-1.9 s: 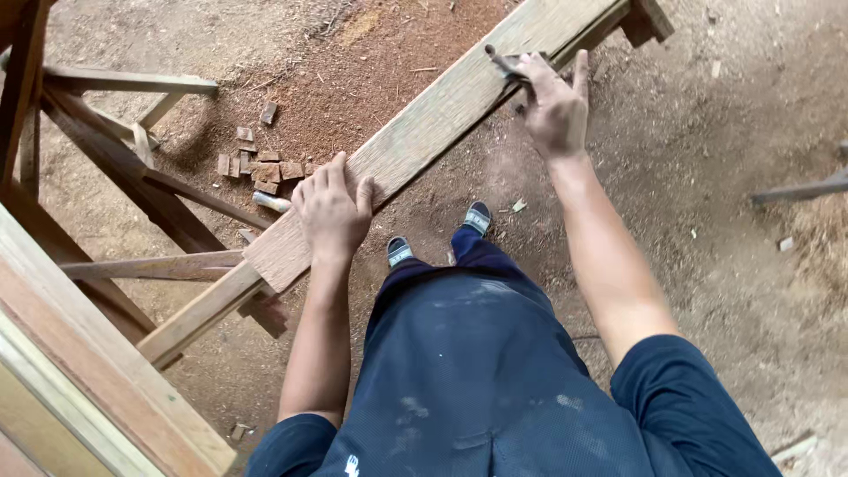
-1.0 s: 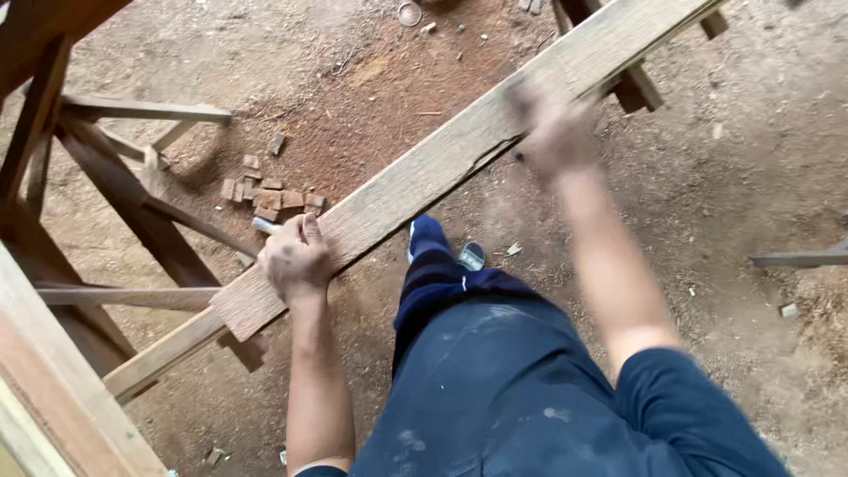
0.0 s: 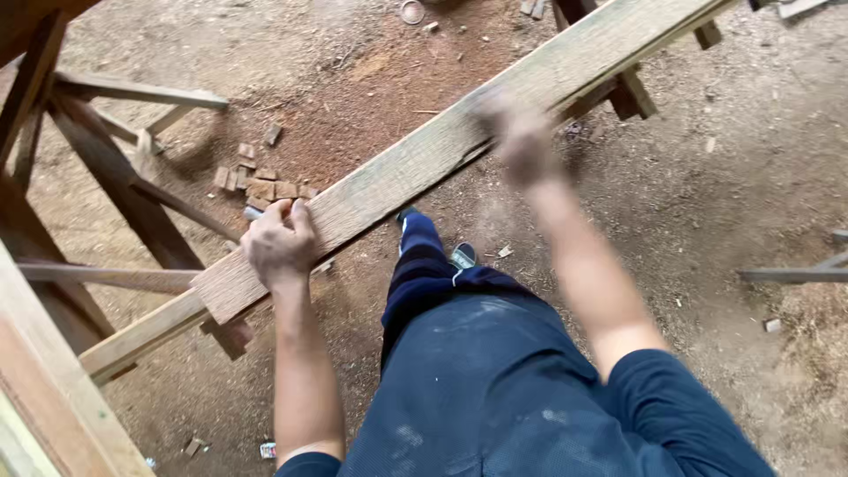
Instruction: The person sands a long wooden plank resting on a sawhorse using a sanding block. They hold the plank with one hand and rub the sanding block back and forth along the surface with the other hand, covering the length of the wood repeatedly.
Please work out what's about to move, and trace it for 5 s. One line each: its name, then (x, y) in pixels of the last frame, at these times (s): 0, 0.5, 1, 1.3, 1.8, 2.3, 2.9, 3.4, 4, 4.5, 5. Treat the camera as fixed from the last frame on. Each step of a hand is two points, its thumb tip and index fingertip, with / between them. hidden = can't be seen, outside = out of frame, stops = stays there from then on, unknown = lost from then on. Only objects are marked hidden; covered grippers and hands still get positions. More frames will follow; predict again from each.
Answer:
sanding block wrapped in sandpaper: (490, 111) (325, 228) (318, 247) (465, 143) (426, 146) (406, 143) (339, 199) (449, 203) (419, 205) (465, 185) (466, 200)
long wooden plank: (457, 135) (472, 140) (448, 156) (436, 163) (393, 171) (362, 176) (377, 166) (370, 176) (359, 188) (347, 202) (359, 189)
left hand: (294, 200)/(287, 203) (290, 202)/(289, 200) (292, 213)/(291, 203) (296, 219)/(288, 209) (294, 218)/(281, 202) (256, 223)/(253, 195) (273, 219)/(261, 198) (306, 220)/(284, 191) stops
right hand: (490, 117)/(474, 114) (379, 213)/(367, 212) (342, 245)/(339, 242) (455, 152)/(456, 182) (385, 184)/(384, 194) (383, 174)/(371, 178) (355, 206)/(347, 198) (439, 212)/(452, 193) (408, 203)/(409, 213) (446, 183)/(446, 185) (459, 201)/(461, 196)

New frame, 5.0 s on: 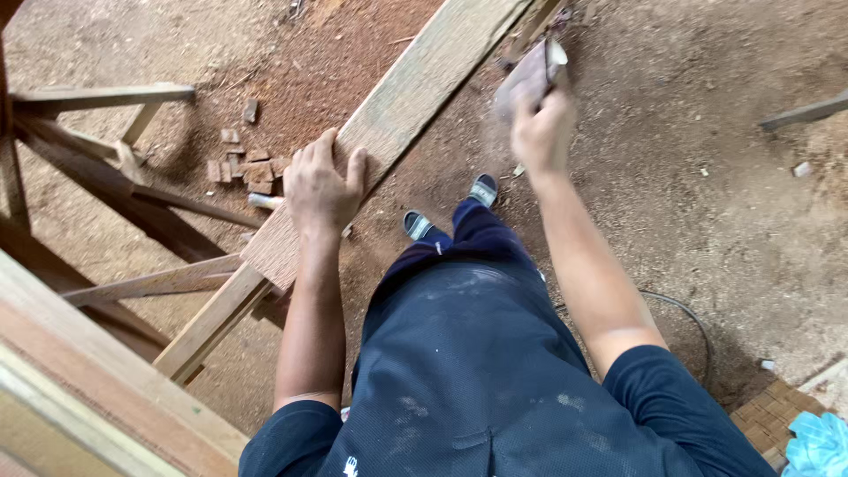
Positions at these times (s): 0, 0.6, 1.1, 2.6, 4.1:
sanding block wrapped in sandpaper: (530, 77) outside outside outside (365, 160)
long wooden plank: (404, 101) (435, 60) (462, 29) (512, 4) (399, 183)
left hand: (358, 147)/(326, 129) (344, 144)/(327, 146) (449, 128)/(405, 42) (473, 98)/(429, 4) (276, 283)/(260, 285)
right hand: (522, 80)/(523, 73) outside/(490, 21) outside outside (373, 166)/(363, 168)

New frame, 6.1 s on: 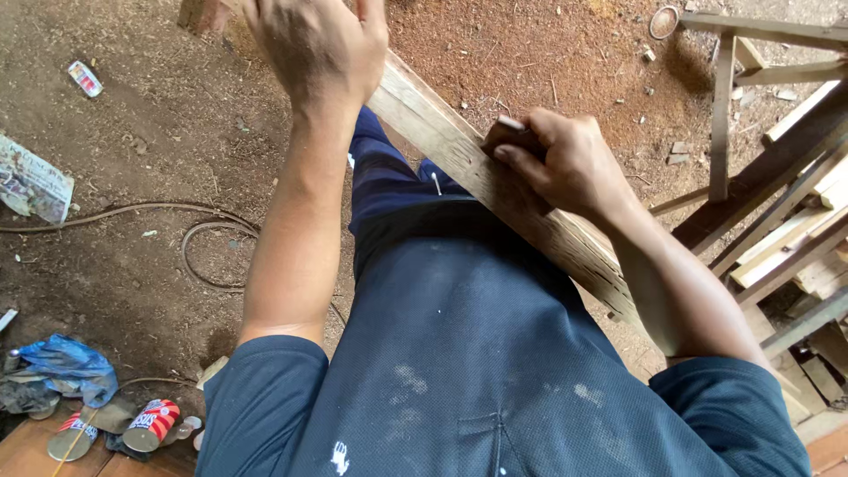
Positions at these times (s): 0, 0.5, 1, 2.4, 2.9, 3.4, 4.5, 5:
sanding block wrapped in sandpaper: (514, 148) (488, 122) (453, 89) (539, 188) (470, 150) (513, 185) (471, 144) (439, 130)
long wooden plank: hidden hidden (505, 187) (543, 219) (521, 214) hidden (521, 213) (512, 210)
right hand: (507, 152)/(519, 147) (479, 127)/(510, 131) (447, 94)/(472, 99) (537, 180)/(559, 185) (467, 151)/(495, 141) (506, 182)/(519, 177) (472, 146)/(498, 134) (457, 121)/(478, 114)

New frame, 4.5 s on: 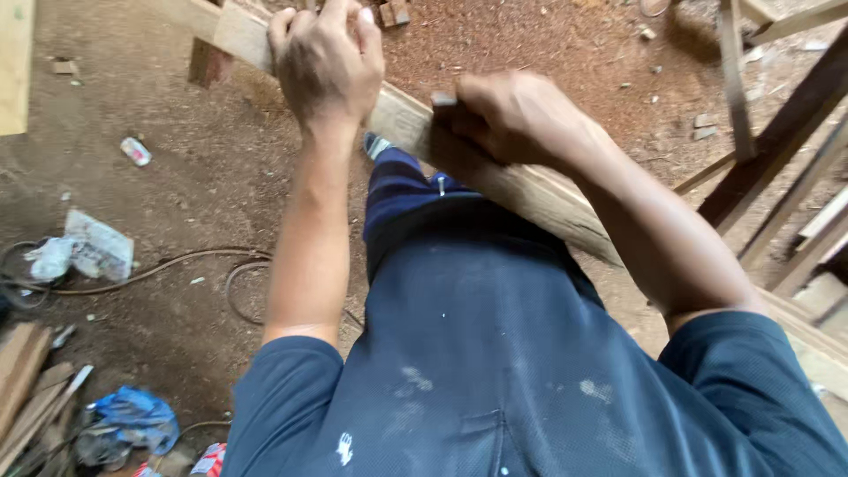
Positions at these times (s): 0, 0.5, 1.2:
sanding block wrapped in sandpaper: (450, 125) (421, 117) (433, 134)
right hand: (452, 126)/(474, 112) (435, 106)/(454, 97) (444, 118)/(459, 109)

